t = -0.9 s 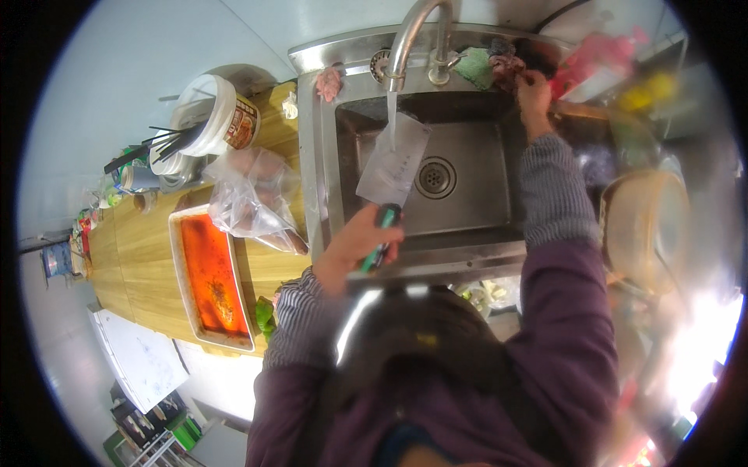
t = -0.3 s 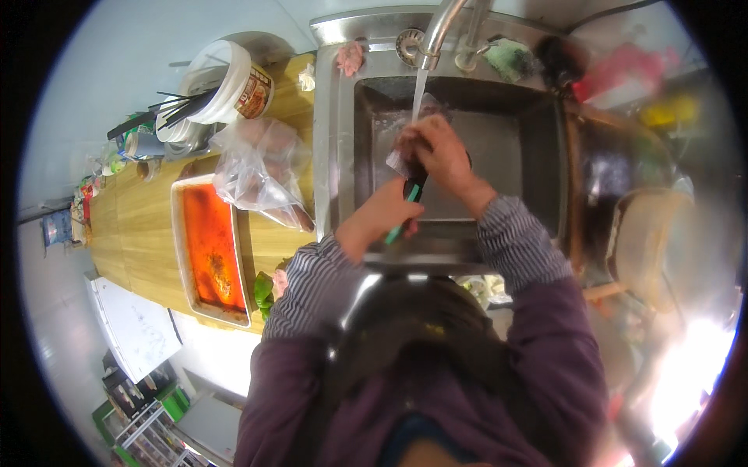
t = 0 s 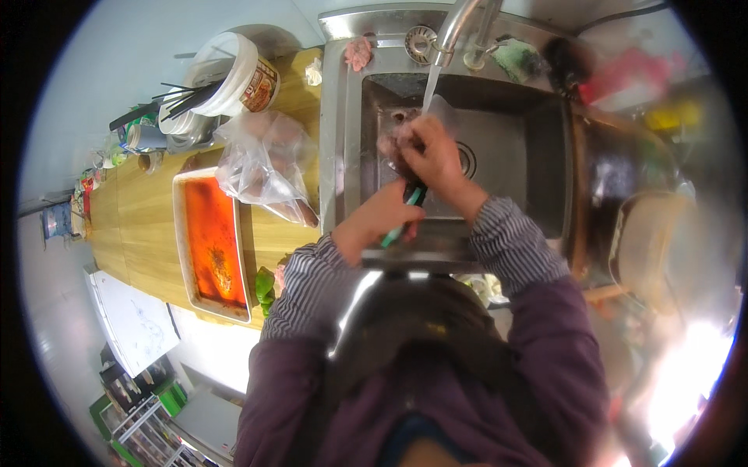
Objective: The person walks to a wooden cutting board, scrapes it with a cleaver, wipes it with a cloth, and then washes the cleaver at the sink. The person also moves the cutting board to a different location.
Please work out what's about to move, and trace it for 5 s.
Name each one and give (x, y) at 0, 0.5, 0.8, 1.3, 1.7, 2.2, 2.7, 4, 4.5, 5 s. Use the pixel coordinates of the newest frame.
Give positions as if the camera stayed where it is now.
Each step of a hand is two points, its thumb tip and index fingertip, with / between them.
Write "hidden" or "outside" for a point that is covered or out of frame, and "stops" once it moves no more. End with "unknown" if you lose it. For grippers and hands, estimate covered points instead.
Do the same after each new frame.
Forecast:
cleaver with green and black handle: (413, 166) (417, 163) (434, 157) (439, 126) (409, 156) (384, 182) (378, 191) (326, 81) (373, 103) (373, 103)
dark pink dishcloth: (403, 138) (448, 124) (455, 111) (424, 162) (475, 102) (530, 48) hidden (530, 50) stops
left hand: (425, 214)/(420, 205) (421, 209)/(421, 185) (431, 218)/(432, 180) (390, 192)/(390, 151) (366, 216)/(364, 173) (356, 234)/(351, 195) (356, 240)/(351, 202) (303, 130)/(281, 105) (374, 186)/(365, 151) (448, 307)/(469, 296)
right hand: (409, 140)/(413, 126) (453, 126)/(454, 121) (457, 108)/(458, 104) (425, 157)/(424, 146) (484, 91)/(489, 89) (506, 36)/(501, 33) (524, 21)/(506, 22) (626, 242)/(606, 207) (490, 311)/(495, 303) (488, 335)/(492, 330)

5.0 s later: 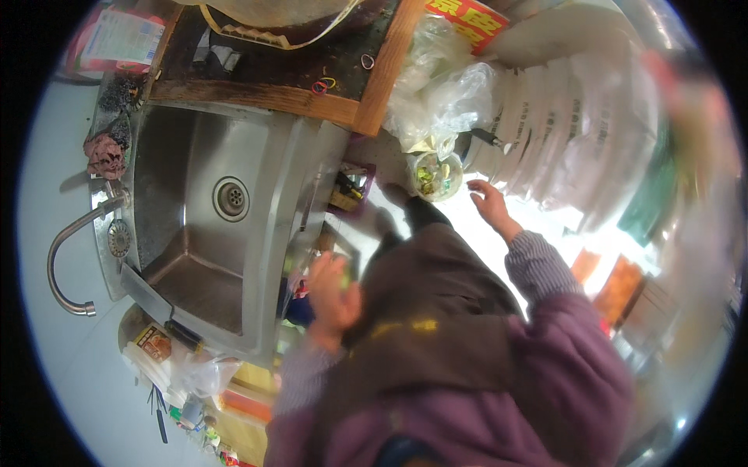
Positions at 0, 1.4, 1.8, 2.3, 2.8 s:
clear plastic bag of vegetable scraps: (435, 174) (433, 181) (434, 179) (419, 194) (411, 203)
left hand: (351, 281)/(337, 260) (404, 172)/(402, 174) (395, 170)/(397, 170) (395, 208)/(394, 212) (399, 225)/(399, 225)
right hand: (472, 194)/(469, 183) (465, 188)/(465, 189) (466, 184)/(463, 185) (438, 202)/(436, 196) (415, 240)/(418, 217)

